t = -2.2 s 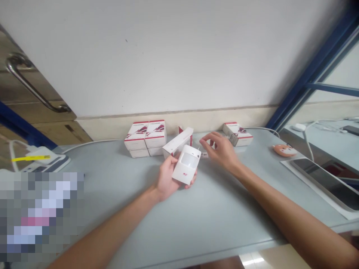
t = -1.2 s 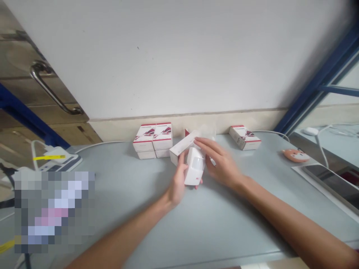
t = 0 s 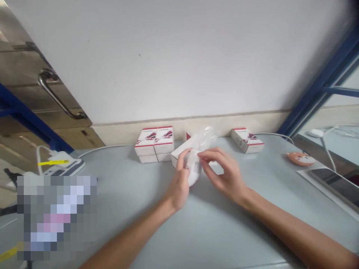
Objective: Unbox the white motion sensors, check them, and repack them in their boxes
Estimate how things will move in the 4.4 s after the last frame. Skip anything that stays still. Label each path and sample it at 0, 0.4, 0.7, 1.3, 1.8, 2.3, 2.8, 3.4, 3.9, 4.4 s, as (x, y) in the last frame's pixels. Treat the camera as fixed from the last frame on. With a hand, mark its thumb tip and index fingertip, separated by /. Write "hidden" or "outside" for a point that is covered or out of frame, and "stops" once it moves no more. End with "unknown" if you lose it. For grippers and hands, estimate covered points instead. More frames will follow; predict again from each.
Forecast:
white motion sensor: (194, 169) (193, 169) (190, 167) (203, 161) (205, 162) (204, 163) (202, 166) (191, 155) (184, 152) (185, 153)
clear plastic bag: (201, 145) (203, 147) (194, 146) (206, 147) (206, 154) (206, 160) (204, 163) (188, 153) (182, 151) (185, 152)
left hand: (189, 165)/(190, 150) (188, 167)/(191, 155) (185, 161)/(188, 158) (200, 164)/(200, 154) (203, 170)/(199, 155) (206, 175)/(203, 161) (208, 175)/(201, 161) (189, 150)/(193, 140) (184, 148)/(184, 138) (186, 151)/(186, 139)
right hand: (205, 162)/(198, 157) (203, 163)/(195, 161) (200, 168)/(194, 167) (209, 162)/(204, 161) (210, 172)/(207, 164) (209, 180)/(206, 175) (207, 180)/(203, 175) (212, 152)/(208, 147) (202, 158)/(203, 165) (209, 150)/(202, 144)

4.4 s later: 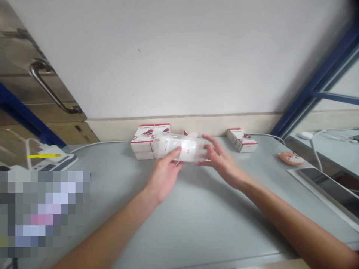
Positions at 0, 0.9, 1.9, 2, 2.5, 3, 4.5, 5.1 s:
white motion sensor: (181, 149) (190, 152) (199, 156) (199, 156) (190, 156) (189, 167) (199, 148) (198, 148)
clear plastic bag: (181, 148) (189, 152) (198, 157) (198, 157) (190, 156) (188, 164) (199, 143) (199, 143)
red and white sensor box: (190, 134) (190, 134) (190, 134) (190, 134) (190, 134) (190, 134) (194, 184) (193, 185)
left hand: (182, 147)/(182, 136) (190, 159)/(181, 146) (201, 169)/(196, 147) (203, 168)/(196, 152) (179, 145)/(189, 157) (184, 143)/(187, 153) (199, 173)/(182, 144) (197, 175)/(181, 144)
right hand: (204, 147)/(198, 142) (206, 153)/(206, 149) (211, 149)/(211, 146) (211, 150)/(209, 143) (203, 160)/(203, 149) (193, 190)/(184, 154) (209, 165)/(195, 146) (205, 162)/(208, 127)

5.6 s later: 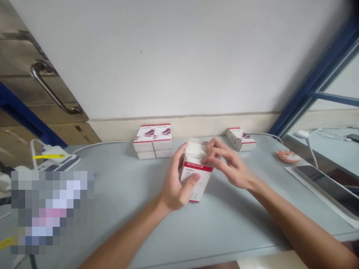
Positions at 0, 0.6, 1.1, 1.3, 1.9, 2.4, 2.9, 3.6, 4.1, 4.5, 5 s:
red and white sensor box: (196, 179) (192, 159) (194, 162) (192, 161) (191, 158) (194, 158) (191, 158) (187, 156) (188, 157) (187, 156) (191, 158)
small white mounting bracket: hidden hidden (198, 158) (196, 157) (195, 156) (198, 159) (195, 158) (191, 153) (191, 154) (191, 153) (195, 157)
left hand: (199, 176)/(185, 145) (195, 167)/(182, 160) (198, 170)/(190, 162) (196, 170)/(187, 161) (194, 165)/(182, 158) (195, 167)/(185, 158) (195, 167)/(183, 157) (191, 164)/(177, 155) (192, 165)/(177, 155) (193, 164)/(178, 155) (194, 167)/(183, 157)
right hand: (208, 159)/(208, 169) (206, 160)/(203, 159) (206, 162)/(202, 164) (208, 160)/(198, 163) (212, 150)/(209, 145) (212, 150)/(205, 149) (204, 155)/(197, 152) (201, 160)/(193, 148) (205, 159)/(198, 148) (206, 159)/(198, 150) (204, 165)/(198, 157)

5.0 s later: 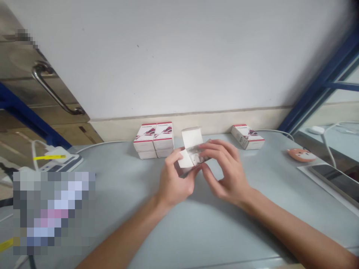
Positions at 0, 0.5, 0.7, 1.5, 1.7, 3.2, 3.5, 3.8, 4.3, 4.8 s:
red and white sensor box: (192, 158) (192, 158) (192, 158) (196, 166) (195, 166) (187, 154) (154, 127) (144, 126) stops
left hand: (197, 168)/(184, 158) (197, 167)/(184, 158) (198, 167)/(184, 158) (200, 169)/(193, 149) (199, 169)/(194, 153) (172, 147)/(166, 142) (129, 136)/(135, 132) (135, 139)/(144, 134) (133, 139)/(142, 133) (131, 134)/(141, 133)
right hand: (207, 165)/(200, 157) (205, 163)/(199, 158) (206, 163)/(202, 162) (205, 159)/(200, 151) (202, 160)/(202, 147) (192, 178)/(196, 143) (159, 148)/(153, 132) (138, 139)/(129, 130) (139, 138)/(130, 131) (192, 137)/(184, 127)

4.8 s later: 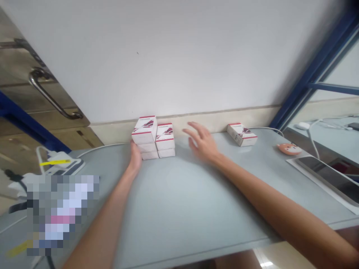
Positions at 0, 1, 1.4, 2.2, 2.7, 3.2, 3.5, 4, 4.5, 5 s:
red and white sensor box: (242, 134) (194, 158) (197, 158) (206, 170) (193, 157) (194, 155) (189, 149) (202, 147) (209, 146) (209, 146)
white motion sensor: hidden hidden hidden hidden (194, 155) (201, 152) (223, 130) (234, 130) (207, 157) (217, 161)
clear plastic bag: hidden hidden hidden hidden (193, 154) (200, 152) (221, 131) (231, 131) (207, 152) (217, 153)
left hand: (133, 137)/(142, 135) (197, 159)/(183, 142) (198, 163)/(188, 146) (203, 175)/(208, 173) (195, 165)/(190, 167) (193, 161)/(200, 152) (192, 155)/(186, 131) (207, 143)/(206, 133) (215, 161)/(207, 154) (211, 160)/(219, 161)
right hand: (192, 137)/(183, 128) (203, 150)/(193, 143) (200, 153)/(199, 145) (212, 142)/(208, 143) (209, 147)/(210, 152) (204, 145)/(204, 149) (235, 121)/(236, 126) (243, 128)/(241, 127) (217, 133)/(215, 138) (222, 131)/(225, 138)

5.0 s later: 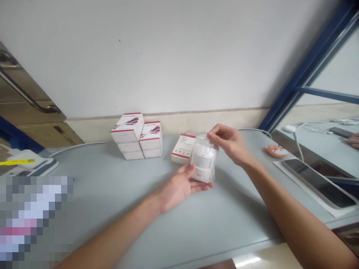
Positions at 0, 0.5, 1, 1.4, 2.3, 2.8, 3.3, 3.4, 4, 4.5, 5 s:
white motion sensor: (203, 164) (198, 180) (197, 181) (195, 175) (193, 169) (196, 177) (193, 175) (193, 175) (192, 173) (189, 169) (181, 164)
clear plastic bag: (204, 155) (197, 141) (194, 129) (182, 142) stops
left hand: (196, 163)/(206, 164) (212, 197)/(213, 189) (208, 189)/(209, 185) (195, 169)/(203, 169) (184, 164)/(202, 175) (189, 168)/(203, 185) (187, 167)/(197, 182) (187, 166)/(198, 181) (186, 166)/(198, 178) (185, 162)/(196, 171) (176, 161)/(190, 164)
right hand: (208, 132)/(212, 140) (204, 122)/(202, 128) (206, 117)/(205, 123) (202, 124)/(198, 129) (208, 128)/(206, 135) (241, 109)/(240, 116) (237, 114)/(235, 117) (233, 117)/(233, 117) (234, 122)/(236, 114) (217, 131)/(214, 128) (195, 147)/(190, 147)

